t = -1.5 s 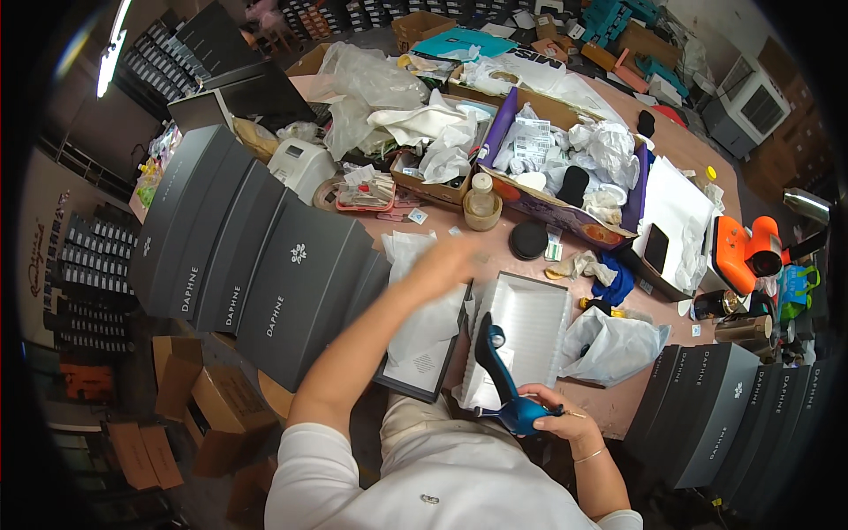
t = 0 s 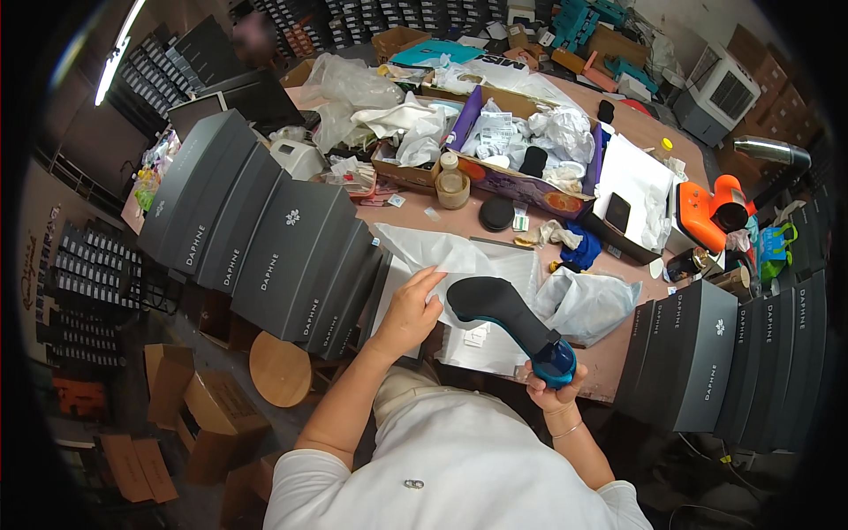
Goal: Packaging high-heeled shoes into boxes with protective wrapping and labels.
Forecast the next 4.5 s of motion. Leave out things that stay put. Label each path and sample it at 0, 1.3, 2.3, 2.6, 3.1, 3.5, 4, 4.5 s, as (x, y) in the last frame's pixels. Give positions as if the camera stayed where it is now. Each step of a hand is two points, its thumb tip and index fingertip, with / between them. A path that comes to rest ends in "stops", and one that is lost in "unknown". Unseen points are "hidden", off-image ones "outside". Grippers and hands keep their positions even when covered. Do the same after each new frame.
teal high-heeled sandal: (522, 327) (494, 341) (463, 339) (469, 343) (466, 325) (408, 307) (442, 304) (448, 297)
white fabric shoe bag: (444, 258) (448, 264) (423, 297) (416, 283) (400, 282) stops
left hand: (433, 299)/(441, 273) (453, 277)/(446, 264) (454, 304)/(467, 296) (438, 305)/(419, 277) (432, 307)/(439, 302) (408, 273)/(431, 278) (444, 272)/(467, 283) (441, 262)/(483, 275)
right hand: (587, 366)/(540, 342) (505, 348)/(489, 334) (456, 378)/(471, 338) (465, 374)/(478, 337) (473, 346)/(465, 322) (446, 337)/(441, 329) (521, 237)/(524, 223) (528, 238)/(531, 229)

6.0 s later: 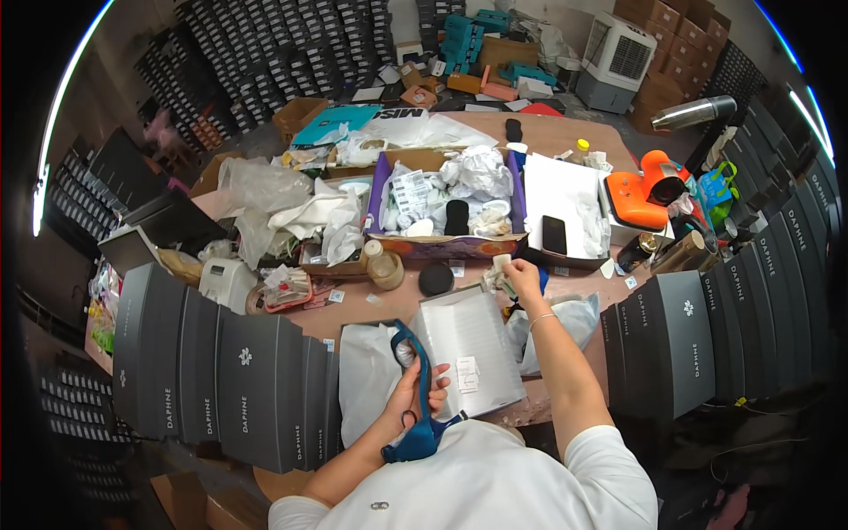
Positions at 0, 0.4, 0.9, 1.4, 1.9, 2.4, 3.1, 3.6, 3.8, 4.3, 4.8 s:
teal high-heeled sandal: (423, 390) (432, 396) (440, 408) (445, 416) (439, 408) (441, 411) (446, 409) (445, 399) (441, 400) (431, 394) (424, 392)
small beige cleaning eraser: (502, 262) (488, 323) (454, 394) (450, 399) (462, 389) hidden hidden (496, 346) (480, 366) (454, 368) hidden
left hand: (417, 355)/(448, 367) (426, 360)/(466, 374) (437, 375)/(456, 407) (443, 386)/(462, 411) (433, 379)/(466, 396) (439, 383)/(460, 420) (442, 385)/(465, 418) (439, 378)/(476, 387) (434, 376)/(475, 384) (428, 370)/(453, 393) (419, 362)/(458, 368)
right hand: (506, 265)/(507, 267) (490, 326)/(493, 313) (449, 402)/(456, 395) (446, 400)/(455, 395) (464, 392)/(471, 388) (446, 385)/(454, 380) (453, 386)/(461, 381) (487, 348)/(491, 347) (474, 367)/(478, 359) (444, 376)/(452, 369) (478, 374)/(474, 374)

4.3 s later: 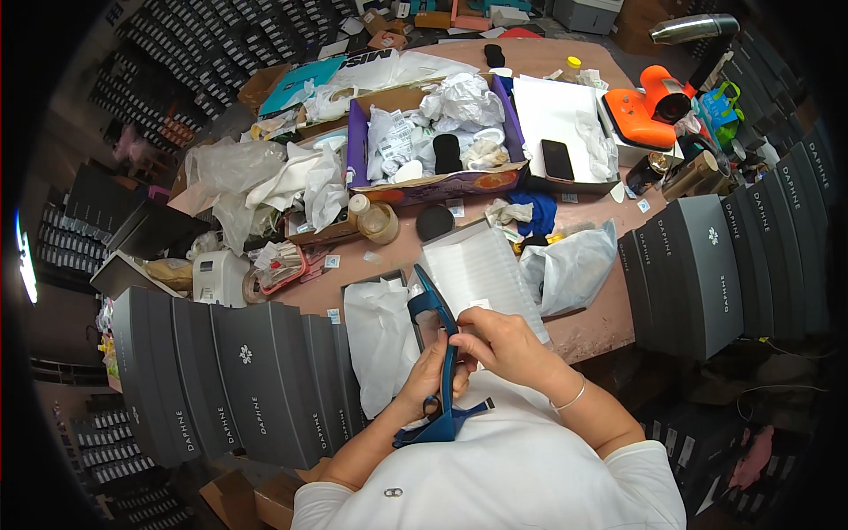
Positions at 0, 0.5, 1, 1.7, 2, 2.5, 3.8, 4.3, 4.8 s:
teal high-heeled sandal: (447, 358) (438, 356) (435, 354) (439, 318) (509, 311) (533, 297) (507, 415) hidden hidden
white fabric shoe bag: (380, 339) (380, 339) (380, 339) (380, 339) (380, 339) (382, 283) (428, 397) (542, 334) (360, 319)
left hand: (438, 332)/(470, 352) (427, 324)/(471, 322) (420, 322)/(453, 315) (436, 314)/(437, 309) (418, 319)/(396, 289) (400, 313)/(387, 330) (468, 438)/(487, 408) (576, 411)/(589, 381) (393, 352)/(379, 329)
right hand: (456, 339)/(465, 329) (495, 331)/(490, 331) (507, 205)/(509, 206) (496, 363)/(474, 307) (531, 377)/(511, 313) (596, 331)/(531, 325) (524, 409)/(485, 390) (506, 354)/(521, 302) (469, 376)/(460, 334)

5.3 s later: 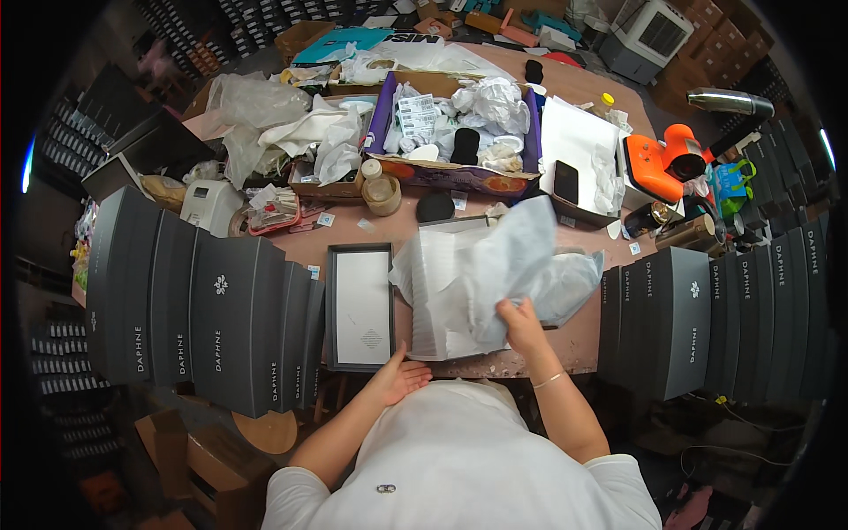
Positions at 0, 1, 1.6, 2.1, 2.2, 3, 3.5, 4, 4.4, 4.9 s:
teal high-heeled sandal: hidden (524, 298) (531, 310) (528, 320) (527, 322) (517, 347) (483, 320) (414, 312) (422, 325) (424, 334)
white fabric shoe bag: (506, 268) (438, 293) (441, 288) (441, 288) (441, 288) hidden hidden hidden hidden hidden
white fabric shoe bag: (570, 285) (555, 286) (567, 297) (584, 328) (559, 328) (393, 285) (358, 304) stops
white foam liner sheet: (444, 294) (456, 310) (448, 303) (455, 296) stops
left hand: (415, 351)/(428, 362) (453, 347)/(446, 325) (444, 341)/(448, 311) (466, 321)/(468, 294) (487, 309)/(486, 291) (340, 253)/(334, 253) (405, 295)/(401, 277) (425, 291)/(450, 289) (438, 303)/(460, 302) (436, 302)/(466, 307)
right hand: (493, 305)/(489, 291) (519, 311)/(525, 305) (523, 324)/(544, 316) (569, 359)/(584, 338) (556, 358)/(565, 330) (576, 338)/(555, 344) (530, 355)/(525, 348) (434, 371)/(433, 353) (432, 378)/(434, 364) (433, 389)/(435, 375)

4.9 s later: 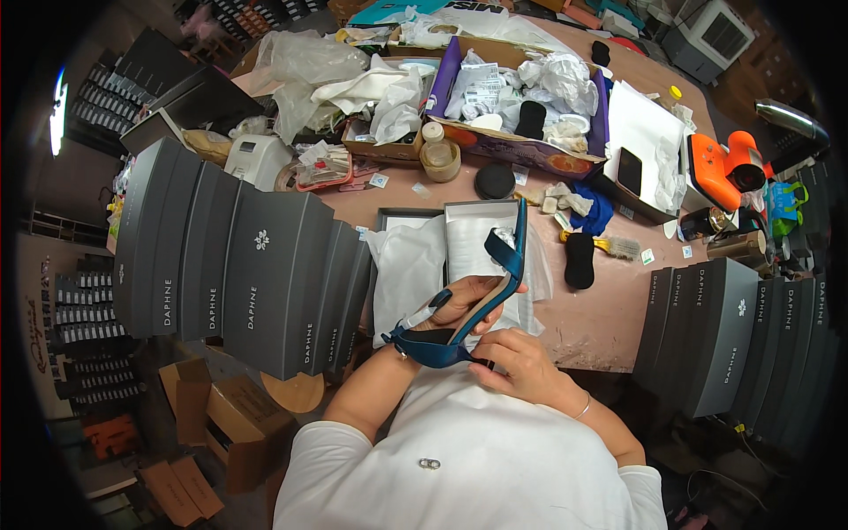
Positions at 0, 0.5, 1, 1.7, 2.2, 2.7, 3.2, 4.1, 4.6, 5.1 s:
teal high-heeled sandal: (474, 311) (508, 272) (535, 283) (535, 330) (528, 317) hidden hidden hidden hidden hidden
white fabric shoe bag: (407, 272) (407, 272) (407, 272) (439, 258) (520, 237) (561, 270) (442, 282) (483, 251) (480, 252) hidden
white foam liner sheet: (497, 265) (497, 265) (497, 265) (497, 265) (497, 265) (497, 265) (497, 265) (524, 276) (546, 286) (477, 276)
left hand: (492, 279)/(521, 288) (508, 272)/(509, 248) (423, 339)/(396, 308) (459, 232)/(460, 226) (519, 314)/(532, 295) (540, 355)/(544, 313) (386, 306)/(376, 255) (508, 283)/(482, 254) (502, 298)/(484, 267) (432, 316)/(421, 298)
right hand: (474, 370)/(479, 356) (496, 369)/(519, 304) (563, 341)/(539, 299) (613, 347)/(548, 344) (523, 290)/(515, 274) (522, 295)/(537, 262) (524, 335)/(502, 304) (516, 310)/(529, 286) (576, 258)/(566, 265) (484, 315)/(500, 269)

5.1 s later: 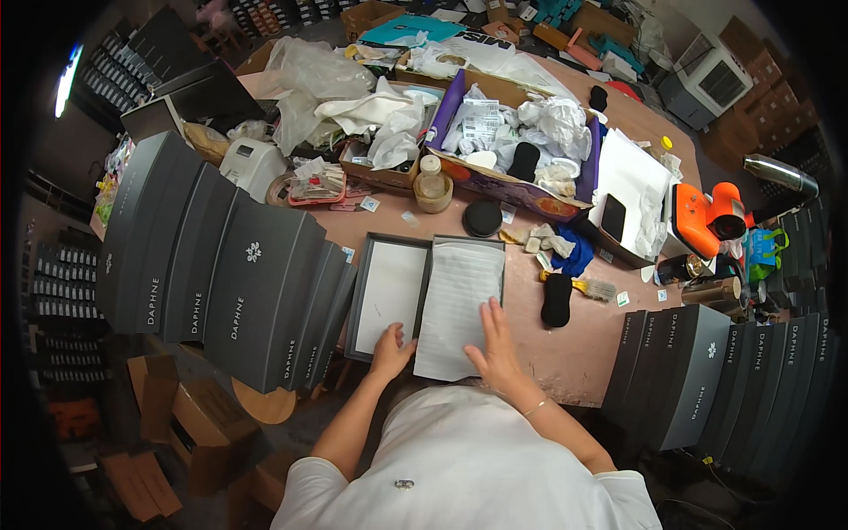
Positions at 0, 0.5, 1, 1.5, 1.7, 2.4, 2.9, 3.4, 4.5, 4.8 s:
gray shoebox base: (461, 307) (461, 307) (465, 309) (670, 377) (691, 387) (708, 383) stops
gray DAPHNE shoebox lid: (390, 298) (392, 290) (466, 305) (683, 377) (729, 389) (734, 382) stops
gray DAPHNE shoebox lid: (246, 289) (246, 289) (246, 289) (246, 289) (246, 289) (256, 293) (431, 324) (477, 299) (394, 289) (394, 289)
gray shoebox base: (293, 305) (293, 305) (293, 305) (293, 305) (293, 305) (300, 306) (432, 332) (469, 379) (479, 322) (479, 322)
left hand: (411, 341)/(401, 323) (376, 364)/(390, 351) (435, 315)/(434, 305) (580, 444)/(614, 373) (592, 464)/(628, 428) (239, 308)/(221, 294) (405, 334)/(381, 310) (422, 283)/(442, 289) (415, 324)/(419, 307) (395, 375)/(396, 368)
right hand: (464, 345)/(483, 302) (466, 327)/(492, 288) (488, 293)/(502, 299) (702, 418)/(708, 386) (744, 406)/(757, 387) (300, 320)/(324, 290) (470, 339)/(471, 341) (533, 341)/(516, 336) (534, 343)/(532, 333) (504, 356)/(508, 334)

